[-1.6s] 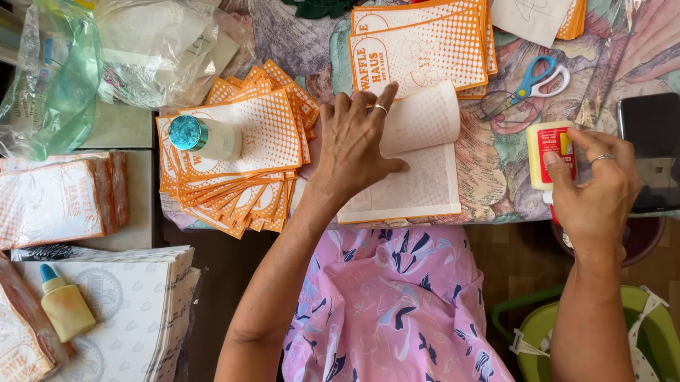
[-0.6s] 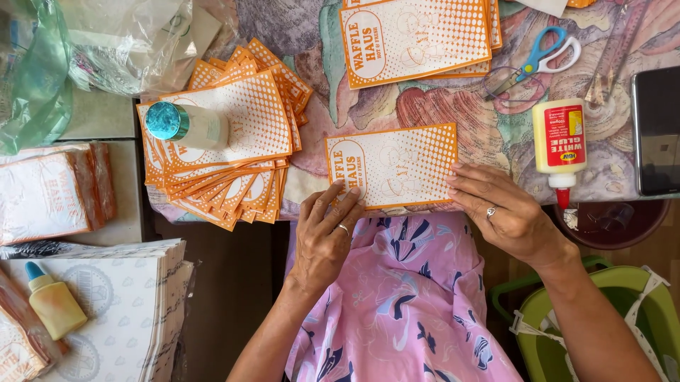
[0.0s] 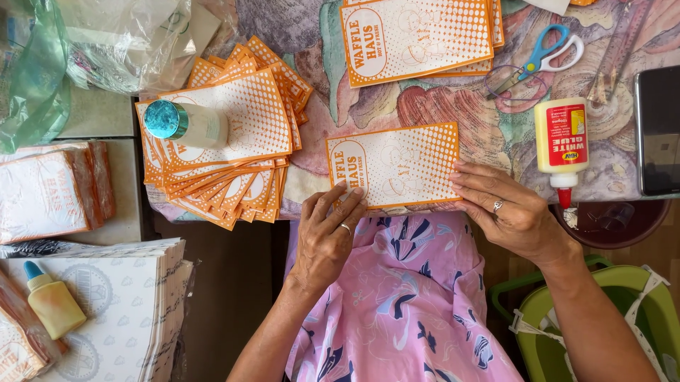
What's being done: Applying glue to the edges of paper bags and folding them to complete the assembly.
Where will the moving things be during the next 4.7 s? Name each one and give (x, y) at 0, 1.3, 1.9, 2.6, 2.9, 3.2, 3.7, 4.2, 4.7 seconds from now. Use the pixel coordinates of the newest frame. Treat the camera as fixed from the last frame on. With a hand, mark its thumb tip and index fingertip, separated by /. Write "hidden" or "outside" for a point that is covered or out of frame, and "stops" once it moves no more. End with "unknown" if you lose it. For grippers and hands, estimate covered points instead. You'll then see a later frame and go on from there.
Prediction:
small bottle with shiny teal cap: (185, 124) (185, 124) (185, 124) (185, 124) (185, 124) (185, 124) (188, 132) (129, 134) (196, 128)
orange and white Waffle Haus paper bag: (394, 167) (394, 168) (394, 170) (392, 170) (393, 169) (395, 168) (389, 192) (227, 113) (232, 112)
orange and white Waffle Haus paper bag: (418, 37) (418, 37) (418, 37) (418, 37) (418, 37) (418, 37) (418, 37) (418, 37) (413, 67)
left hand: (355, 210)/(365, 202) (341, 205)/(341, 198) (453, 184)/(448, 135) (402, 202)/(327, 138) (363, 200)/(325, 150) (298, 222)/(319, 169) (221, 135)/(122, 103) (173, 129)/(29, 128) (276, 152)/(240, 151)
right hand: (457, 203)/(454, 190) (450, 195)/(451, 156) (466, 196)/(452, 135) (455, 196)/(450, 130) (453, 198)/(450, 131) (456, 200)/(453, 131) (421, 216)/(378, 213) (229, 167)/(211, 142) (427, 106)/(413, 100)

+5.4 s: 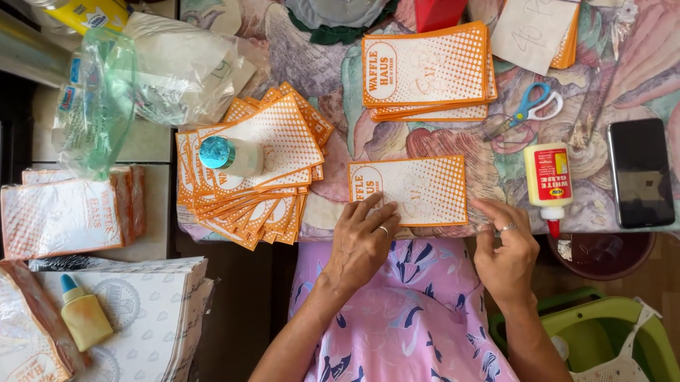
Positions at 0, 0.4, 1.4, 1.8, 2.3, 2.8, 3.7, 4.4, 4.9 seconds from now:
left hand: (401, 224)/(398, 219) (405, 223)/(406, 205) (412, 210)/(411, 193) (414, 198)/(407, 181) (436, 208)/(455, 191) (443, 195)/(459, 180) (450, 238)/(457, 176) (468, 195)/(462, 171) (450, 202)/(449, 160)
right hand: (489, 224)/(472, 200) (493, 229)/(477, 192) (495, 227)/(479, 200) (480, 217)/(452, 210) (492, 215)/(469, 189) (466, 224)/(467, 216) (461, 235)/(468, 219) (550, 191)/(555, 194) (547, 190)/(564, 178)

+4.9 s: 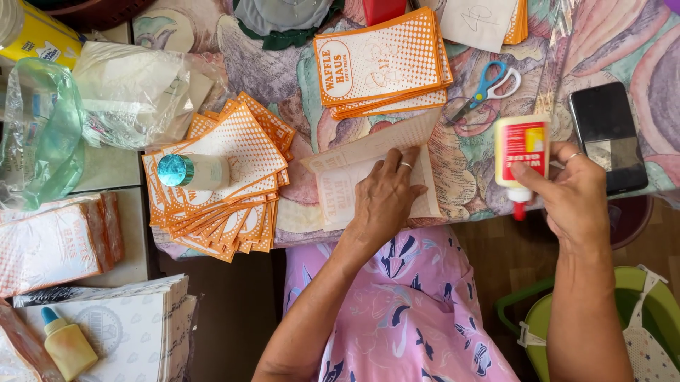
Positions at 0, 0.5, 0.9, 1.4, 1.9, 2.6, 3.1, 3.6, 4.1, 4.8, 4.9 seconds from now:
white glue bottle with red label: (522, 157) (486, 153) (481, 140) (499, 200) (498, 201) (401, 219) (485, 174) (505, 150) stops
orange and white Waffle Haus paper bag: (377, 176) (375, 173) (376, 176) (375, 179) (375, 167) (373, 161) (371, 161) (380, 168) (378, 185) stops
left hand: (423, 190)/(415, 148) (416, 226)/(405, 158) (417, 236)/(406, 157) (417, 232)/(405, 159) (414, 214)/(406, 158) (402, 171)/(408, 169) (406, 175)/(414, 167) (399, 174)/(370, 96) (356, 229)/(354, 222) (339, 226)/(346, 223) (339, 227)/(346, 224)
right hand: (515, 167)/(531, 152) (473, 164)/(500, 146) (468, 149)/(497, 135) (493, 212)/(511, 200) (489, 211)/(513, 199) (397, 231)/(416, 212) (495, 182)/(508, 157) (524, 147)/(545, 127) (446, 210)/(440, 205) (430, 207)/(424, 211) (430, 207)/(424, 211)

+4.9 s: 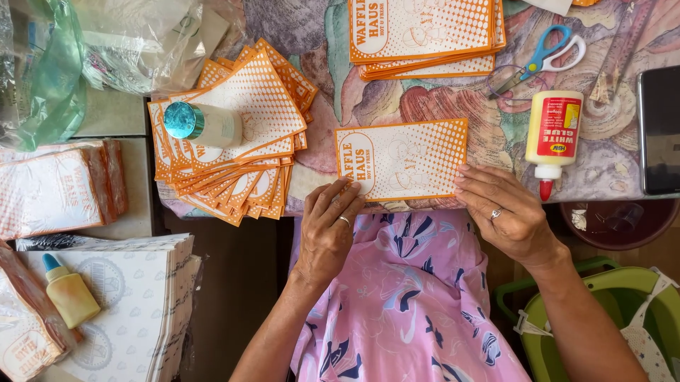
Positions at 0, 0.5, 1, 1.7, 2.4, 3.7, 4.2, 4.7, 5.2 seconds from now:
small bottle with shiny teal cap: (202, 123) (202, 123) (202, 123) (202, 123) (202, 123) (202, 123) (202, 123) (202, 123) (161, 139)
orange and white Waffle Haus paper bag: (402, 160) (402, 160) (402, 162) (401, 162) (401, 164) (404, 162) (405, 161) (398, 164) (352, 120)
left hand: (356, 202)/(364, 200) (356, 205)/(364, 199) (356, 210)/(364, 198) (355, 209)/(360, 199) (370, 209)/(354, 217) (340, 171)/(335, 147) (435, 175)/(397, 123) (407, 221)/(365, 170) (196, 136)/(110, 139)
right hand: (459, 190)/(452, 194) (459, 190)/(454, 194) (485, 190)/(465, 186) (461, 189)/(451, 168) (465, 197)/(457, 131) (477, 197)/(456, 124) (472, 197)/(454, 126) (390, 226)/(393, 162) (327, 169)/(325, 151)

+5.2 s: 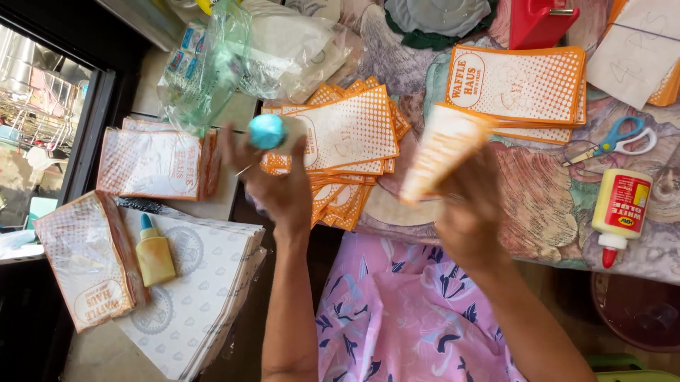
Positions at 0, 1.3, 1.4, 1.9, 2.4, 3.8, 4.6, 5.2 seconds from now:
small bottle with shiny teal cap: (276, 134) (312, 131) stops
orange and white Waffle Haus paper bag: (446, 151) (334, 128) stops
orange and white Waffle Haus paper bag: (513, 85) (480, 200) (483, 200) (483, 202) (481, 202) (480, 204) (478, 206) (472, 199)
left hand: (305, 137)/(244, 124) (455, 209)/(463, 195) (453, 218)/(458, 196) (456, 210)/(456, 202) (477, 238)/(471, 198) (485, 197)/(476, 197) (487, 239)/(474, 225) (521, 242)/(533, 207)
right hand: (424, 185)/(424, 170) (506, 235)/(484, 220) (524, 242)/(500, 216) (575, 256)/(556, 221) (560, 257)/(548, 223) (560, 227)/(531, 216) (545, 242)/(543, 225) (535, 245)/(539, 226)

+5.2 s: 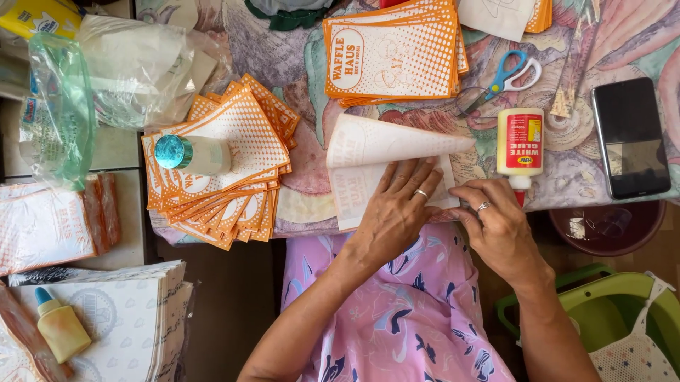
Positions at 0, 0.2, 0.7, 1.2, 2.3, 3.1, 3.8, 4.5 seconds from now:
left hand: (440, 209)/(442, 172) (428, 208)/(431, 170) (414, 214)/(424, 180) (419, 187)/(441, 172) (431, 186)/(442, 165) (436, 221)/(441, 164) (440, 187)/(442, 162) (434, 181)/(435, 146)
right hand: (453, 209)/(451, 190) (439, 207)/(436, 193) (445, 213)/(443, 199) (445, 214)/(447, 207) (446, 213)/(449, 207) (449, 205)/(448, 200) (444, 211)/(445, 195) (449, 233)/(448, 228)

